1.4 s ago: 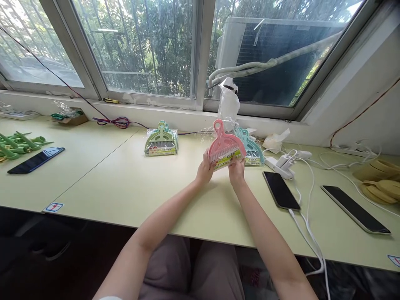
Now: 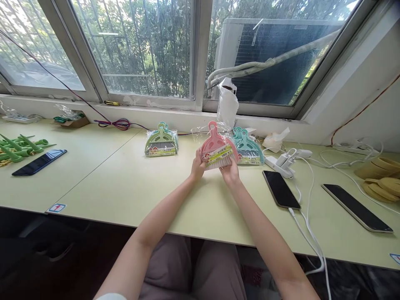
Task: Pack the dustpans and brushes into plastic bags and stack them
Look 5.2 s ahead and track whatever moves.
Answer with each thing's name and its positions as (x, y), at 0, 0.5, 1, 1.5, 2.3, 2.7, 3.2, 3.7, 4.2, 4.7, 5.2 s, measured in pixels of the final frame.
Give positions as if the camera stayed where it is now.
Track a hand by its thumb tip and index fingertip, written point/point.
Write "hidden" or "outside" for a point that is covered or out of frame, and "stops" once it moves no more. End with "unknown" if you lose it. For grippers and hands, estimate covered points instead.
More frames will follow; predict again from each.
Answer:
pink dustpan and brush set in clear bag: (217, 149) (215, 153) (217, 153) (220, 152) (228, 150) (222, 150) (218, 149) (222, 148) (228, 149) (227, 151) (224, 151)
left hand: (208, 159)/(204, 147) (206, 158)/(204, 149) (208, 160)/(203, 147) (206, 153)/(206, 150) (219, 162)/(218, 155) (205, 152)/(208, 152) (206, 152)/(206, 149) (209, 156)/(210, 153) (215, 159)/(218, 162) (213, 161)/(213, 167) (207, 163)/(207, 171)
right hand: (228, 156)/(226, 155) (220, 161)/(223, 159) (221, 161)/(225, 159) (224, 162)/(229, 159) (233, 161)/(237, 159) (228, 160)/(231, 157) (221, 160)/(224, 156) (224, 159)/(229, 156) (228, 159)/(233, 157) (228, 160)/(232, 159) (224, 161)/(230, 160)

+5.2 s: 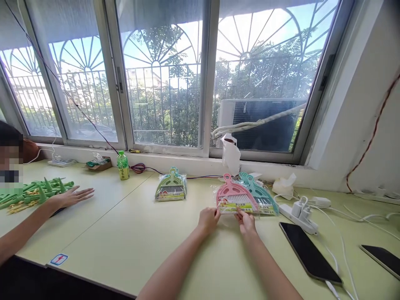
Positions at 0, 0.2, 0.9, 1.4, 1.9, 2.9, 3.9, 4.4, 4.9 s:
left hand: (219, 209)/(219, 220) (225, 211)/(221, 219) (221, 205)/(220, 211) (228, 213)/(222, 220) (228, 210)/(226, 215) (231, 213)/(230, 210) (222, 202)/(219, 200) (221, 204)/(222, 199) (223, 211)/(223, 205)
right hand: (237, 207)/(242, 207) (238, 207)/(243, 207) (239, 207)/(244, 207) (242, 205)/(246, 204) (244, 207)/(247, 204) (245, 206)/(247, 203) (246, 205)/(249, 201) (232, 207)/(236, 203) (235, 208)/(238, 205)

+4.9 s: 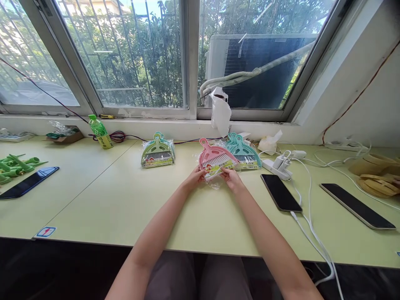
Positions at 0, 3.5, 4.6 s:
pink dustpan and brush set in clear bag: (215, 158) (213, 163) (186, 160)
left hand: (209, 172)/(210, 166) (189, 157)/(174, 151) (182, 165)/(183, 161)

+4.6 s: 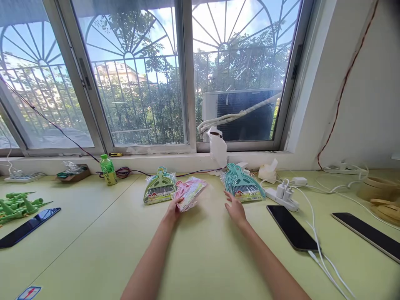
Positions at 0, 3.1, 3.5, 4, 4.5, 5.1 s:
pink dustpan and brush set in clear bag: (190, 193) (207, 205) (212, 199) (212, 196) (209, 198) (185, 196)
right hand: (223, 203)/(222, 192) (220, 203)/(220, 196) (226, 200)/(226, 195) (228, 199)/(229, 196) (225, 200)/(226, 196) (218, 198)/(213, 200)

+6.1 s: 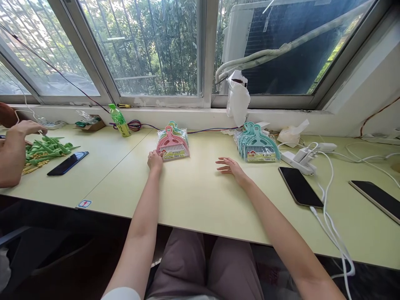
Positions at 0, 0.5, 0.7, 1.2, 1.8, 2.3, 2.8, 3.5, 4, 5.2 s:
teal dustpan and brush set: (258, 144) (258, 144) (258, 144) (258, 144) (260, 144) (258, 145) (259, 147) (244, 148) (224, 155) (218, 152)
clear plastic bag: hidden hidden hidden (259, 144) (259, 146) (257, 147) (258, 149) (243, 149) (223, 156) (216, 151)
colorful paper label card: (261, 157) (261, 157) (261, 157) (261, 157) (268, 159) (268, 161) (267, 161) (252, 160) (230, 162) (227, 158)
left hand: (161, 152)/(160, 152) (161, 152)/(160, 153) (161, 152)/(160, 153) (161, 152)/(158, 151) (161, 152)/(157, 151) (161, 151)/(156, 150) (161, 151)/(156, 150) (194, 147)/(197, 145) (213, 153)/(213, 153) (203, 148)/(209, 149)
right hand: (224, 158)/(219, 159) (224, 159)/(220, 159) (234, 157)/(232, 155) (243, 160)/(247, 157) (244, 160)/(247, 160) (244, 161)/(245, 161) (244, 161)/(244, 161) (231, 161)/(230, 164) (211, 171)/(213, 172) (231, 155)/(234, 157)

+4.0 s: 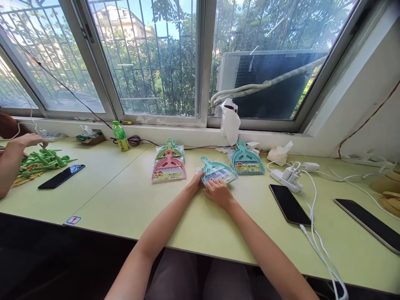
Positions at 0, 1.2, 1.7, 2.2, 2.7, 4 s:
teal dustpan and brush set: (217, 172) (213, 169) (208, 172) (217, 170) (213, 171) (206, 173)
clear plastic bag: (217, 172) (211, 167) (195, 165) (155, 155) (167, 163) (167, 163)
colorful paper label card: (224, 178) (221, 175) (218, 177) (225, 174) (221, 175) (247, 167)
left hand: (208, 170)/(208, 170) (199, 165)/(204, 166) (183, 160)/(185, 156) (162, 157)/(146, 156) (199, 166)/(193, 157) (195, 167)/(195, 164)
right hand: (206, 188)/(207, 188) (225, 171)/(228, 173) (222, 172)/(226, 169) (228, 173)/(232, 171) (223, 174)/(226, 172) (239, 174)/(236, 172)

